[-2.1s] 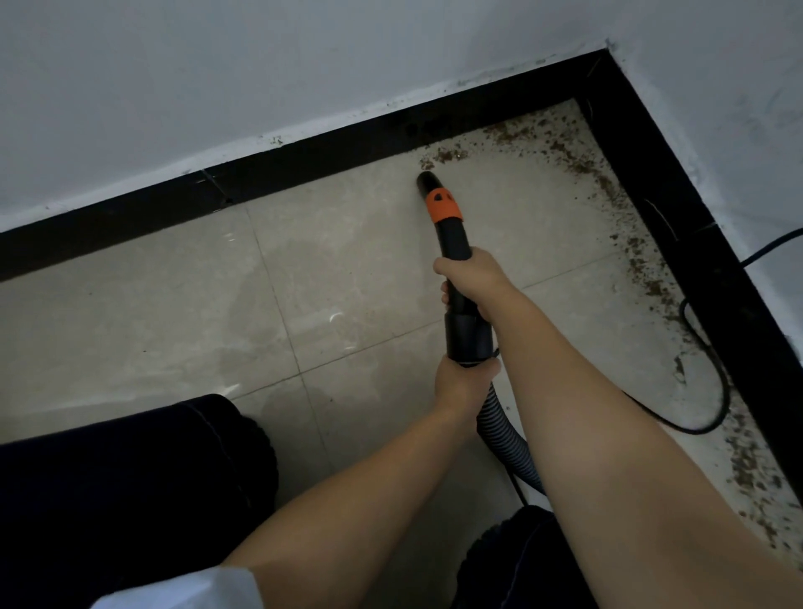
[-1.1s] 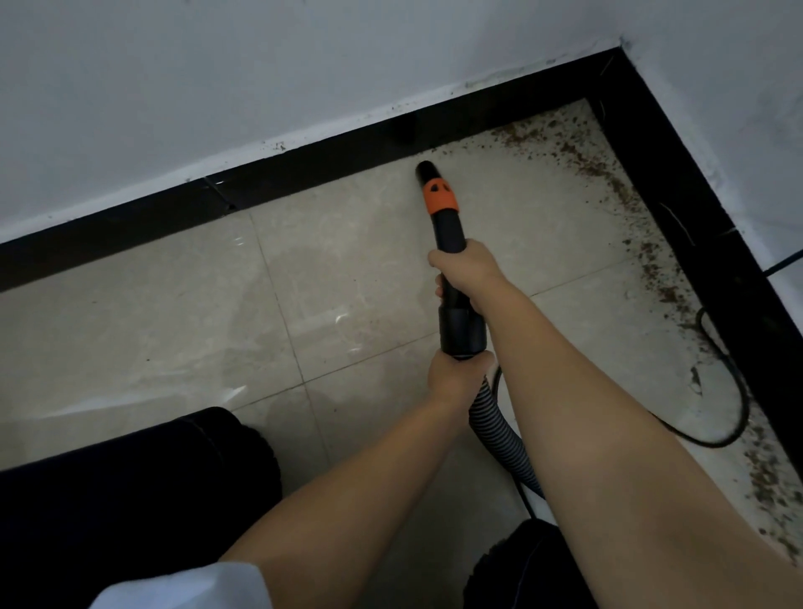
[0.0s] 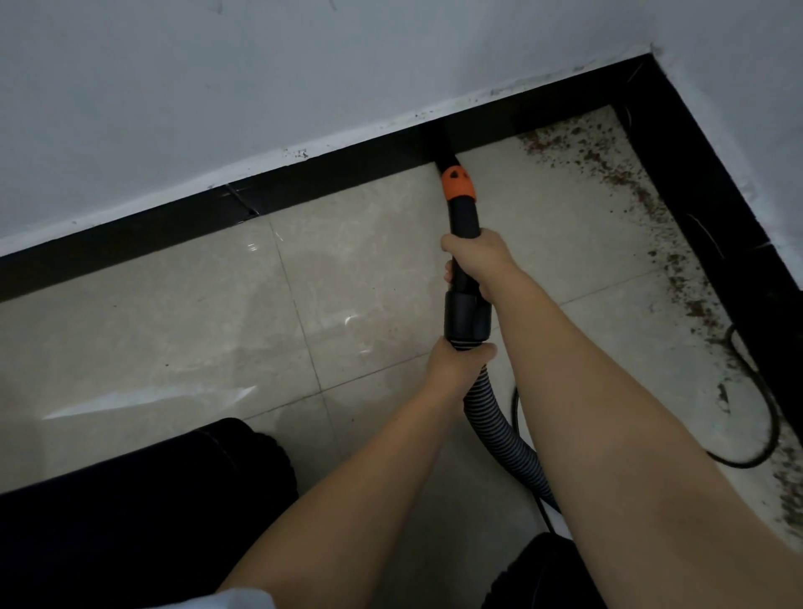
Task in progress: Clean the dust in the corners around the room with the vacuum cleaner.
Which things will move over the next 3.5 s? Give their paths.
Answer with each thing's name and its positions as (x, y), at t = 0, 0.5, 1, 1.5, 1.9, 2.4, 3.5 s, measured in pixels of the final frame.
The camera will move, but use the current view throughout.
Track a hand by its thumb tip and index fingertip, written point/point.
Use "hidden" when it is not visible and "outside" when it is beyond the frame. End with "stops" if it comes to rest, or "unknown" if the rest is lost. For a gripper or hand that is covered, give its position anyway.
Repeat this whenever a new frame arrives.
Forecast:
vacuum hose with black and orange nozzle: (467, 309) (483, 332) (566, 346) (588, 299) (583, 327) (622, 292) (580, 303)
left hand: (497, 351)/(484, 342) (514, 375)/(501, 369) unknown
right hand: (442, 247)/(449, 245) (457, 270)/(465, 267) (548, 285)/(554, 282) (579, 240)/(577, 240) (575, 260)/(579, 262) (610, 228)/(620, 229) (563, 234)/(569, 234)

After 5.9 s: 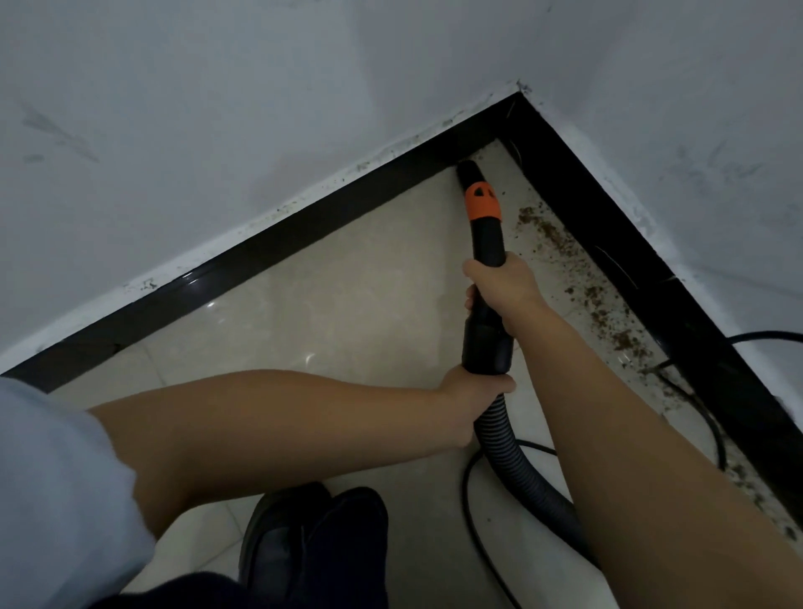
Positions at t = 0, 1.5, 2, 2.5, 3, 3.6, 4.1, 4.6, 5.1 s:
vacuum hose with black and orange nozzle: (487, 337) (447, 385) (412, 412) (467, 409) (481, 444) (444, 429) (432, 375) (466, 425) (426, 330)
right hand: (465, 269)/(473, 267) (390, 327)/(397, 321) (343, 361)/(349, 351) (445, 339)/(451, 339) (496, 368)/(505, 380) (477, 359)/(485, 362) (471, 310)/(476, 314) (514, 366)/(519, 373) (450, 261)/(457, 267)

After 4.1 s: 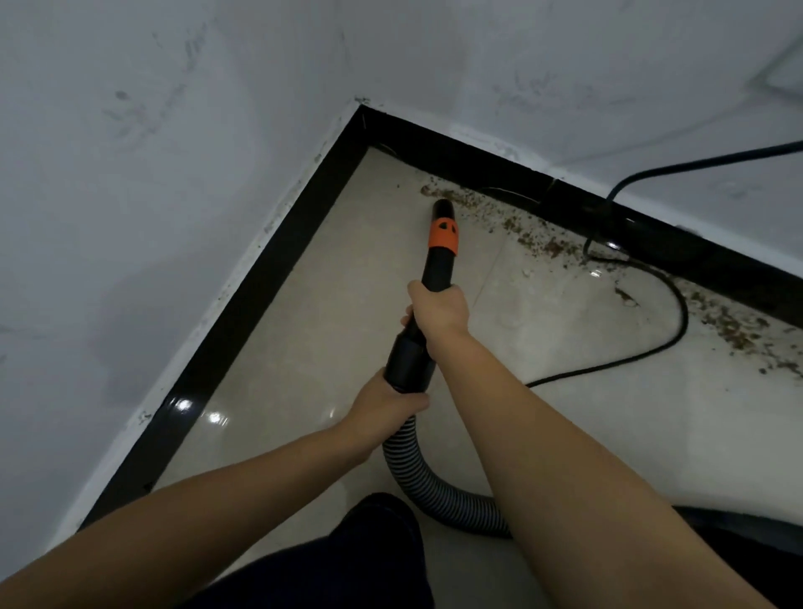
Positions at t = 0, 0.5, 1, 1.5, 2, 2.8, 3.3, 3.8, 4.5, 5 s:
vacuum hose with black and orange nozzle: (412, 358) (459, 382) (386, 326) (417, 349) (464, 366) (403, 314) (461, 342) (471, 348) (446, 327) (525, 454)
left hand: (426, 396)/(419, 378) (469, 428)/(468, 407) (407, 361)/(402, 353) (436, 388)/(431, 373) (478, 409)/(473, 388) (424, 346)/(418, 337) (477, 381)/(470, 361) (488, 392)/(481, 371) (467, 362)/(460, 352) (556, 506)/(537, 495)
right hand: (412, 290)/(419, 291) (469, 314)/(477, 318) (375, 262)/(383, 264) (416, 281)/(422, 282) (474, 299)/(482, 301) (390, 250)/(399, 254) (462, 278)/(470, 281) (471, 284)/(478, 287) (433, 260)/(443, 261) (514, 374)/(519, 372)

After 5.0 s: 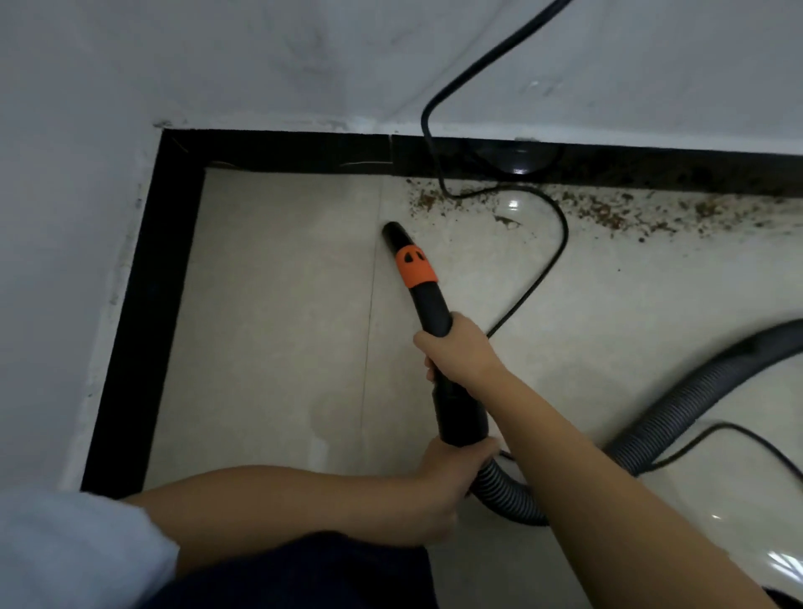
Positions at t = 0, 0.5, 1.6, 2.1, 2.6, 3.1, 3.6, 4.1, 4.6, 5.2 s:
vacuum hose with black and orange nozzle: (459, 408) (517, 407) (562, 425) (642, 436) (603, 425) (546, 431) (547, 407) (483, 361) (535, 346) (491, 330)
black power cord: (557, 255) (557, 255) (557, 255) (544, 288) (462, 318) (357, 354) (368, 345) stops
left hand: (502, 442)/(487, 438) (538, 458)/(520, 439) (595, 475)/(576, 446) (582, 275)/(553, 266) (447, 324)/(482, 283) (354, 380)/(367, 334) (456, 385)/(443, 359) (524, 386)/(514, 377) (571, 376)/(554, 366) (524, 350)/(494, 343)
right hand: (420, 340)/(425, 335) (514, 338)/(521, 340) (540, 337)/(552, 341) (637, 347)/(644, 350) (591, 337)/(599, 340) (518, 358)/(527, 357) (534, 337)/(546, 338) (454, 313)/(465, 312) (525, 292)/(535, 297) (463, 275)/(474, 274)

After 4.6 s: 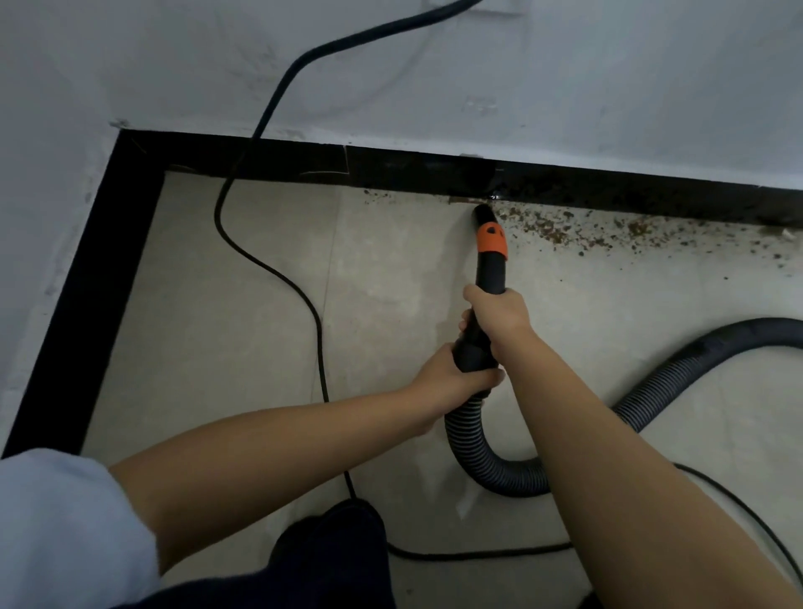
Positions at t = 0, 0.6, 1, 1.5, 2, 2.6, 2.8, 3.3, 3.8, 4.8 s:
vacuum hose with black and orange nozzle: (474, 345) (433, 329) (402, 328) (438, 349) (607, 429) (625, 430) (629, 408) (571, 394) (658, 397) (621, 388)
left hand: (506, 373)/(492, 365) (462, 348)/(437, 343) (435, 339)/(410, 338) (472, 376)/(454, 373) (654, 480)/(600, 446) (648, 486)/(639, 472) (651, 462)/(645, 448) (605, 439)/(596, 430) (680, 452)/(663, 434) (651, 435)/(643, 424)
right hand: (466, 294)/(474, 298) (408, 276)/(417, 276) (371, 273)/(382, 272) (420, 292)/(432, 294) (600, 368)/(607, 374) (611, 359)/(623, 365) (620, 340)/(633, 345) (545, 326)/(551, 329) (653, 332)/(665, 339) (597, 321)/(607, 324)

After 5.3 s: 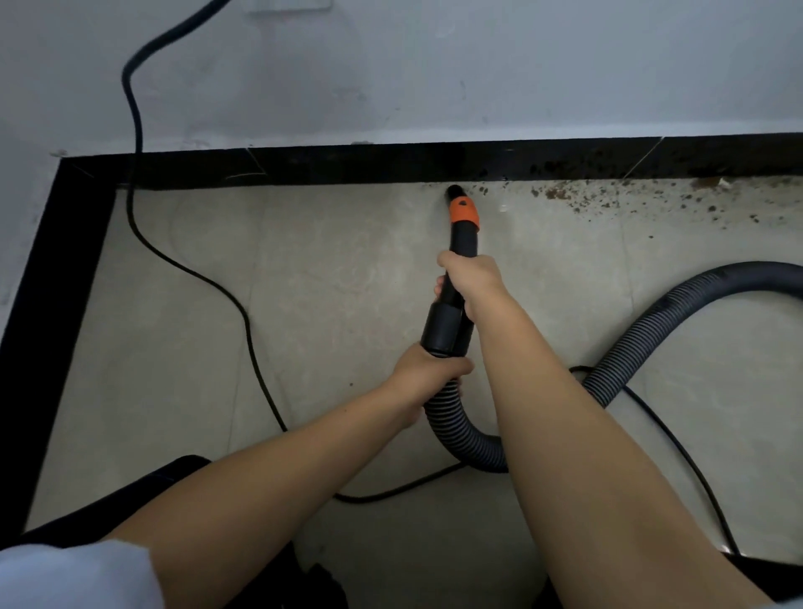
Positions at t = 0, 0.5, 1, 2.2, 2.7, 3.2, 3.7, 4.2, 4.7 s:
vacuum hose with black and orange nozzle: (448, 325) (460, 312) (474, 331) (589, 347) (658, 330) (636, 325) (562, 327) (615, 312) (566, 320)
left hand: (472, 368)/(465, 358) (482, 354)/(473, 342) (496, 377)/(487, 368) (623, 397)/(603, 382) (678, 382)/(669, 369) (660, 372)/(648, 362) (592, 372)/(580, 363) (634, 359)/(626, 348) (597, 365)/(582, 357)
right hand: (438, 265)/(443, 268) (447, 254)/(454, 256) (464, 270)/(471, 274) (572, 283)/(581, 285) (652, 268)/(658, 274) (627, 263)/(633, 267) (540, 264)/(551, 266) (613, 252)/(620, 257) (552, 258)/(561, 258)

